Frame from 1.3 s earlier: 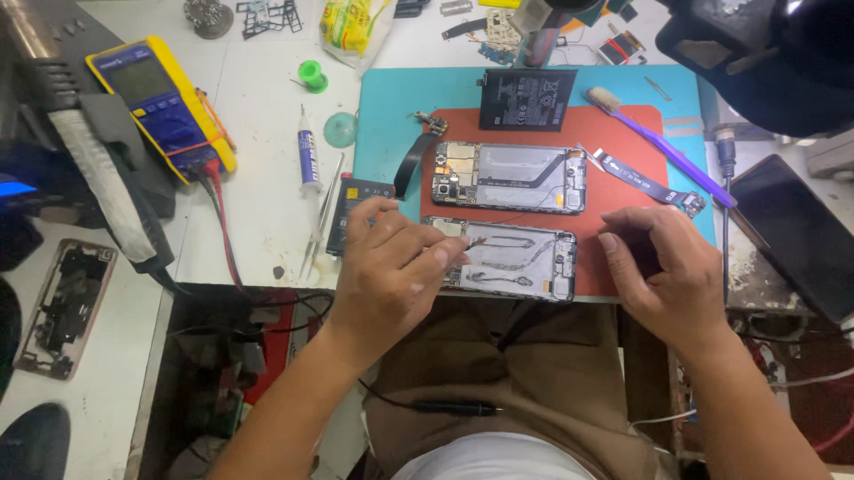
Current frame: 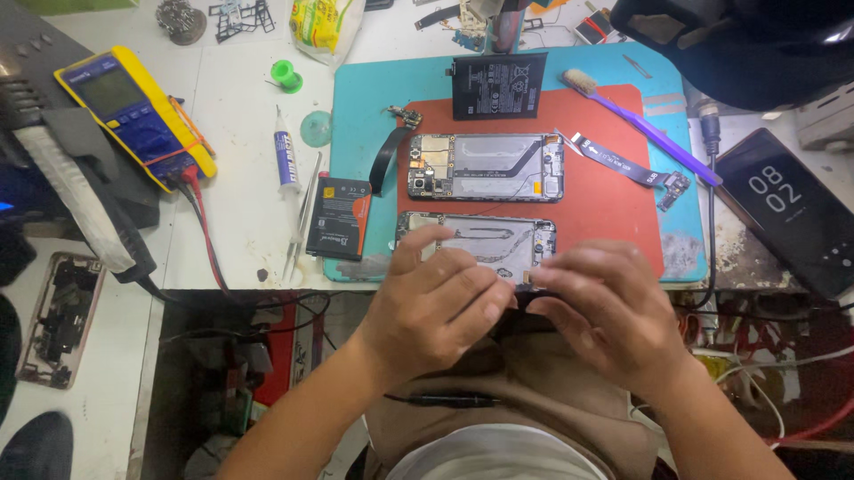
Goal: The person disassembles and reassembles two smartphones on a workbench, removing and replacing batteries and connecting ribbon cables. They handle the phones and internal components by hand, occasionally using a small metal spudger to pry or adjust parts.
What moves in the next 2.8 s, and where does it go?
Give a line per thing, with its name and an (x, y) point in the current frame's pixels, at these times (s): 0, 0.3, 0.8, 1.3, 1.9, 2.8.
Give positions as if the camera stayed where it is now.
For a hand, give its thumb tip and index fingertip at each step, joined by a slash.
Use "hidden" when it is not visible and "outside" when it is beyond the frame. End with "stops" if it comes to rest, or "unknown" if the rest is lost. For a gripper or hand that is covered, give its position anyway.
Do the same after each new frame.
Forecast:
black ribbon flex cable: (523, 289) (511, 325) (575, 275) (585, 126) (555, 126) (555, 126)
left hand: (499, 298)/(502, 291) (479, 327)/(481, 318) (507, 278)/(524, 265) (548, 132)/(543, 135) (474, 164)/(483, 146) (464, 182)/(458, 166)
right hand: (545, 298)/(553, 272) (539, 325)/(546, 311) (616, 261)/(628, 251) (611, 238)/(622, 234) (613, 236)/(625, 231) (583, 227)/(566, 204)

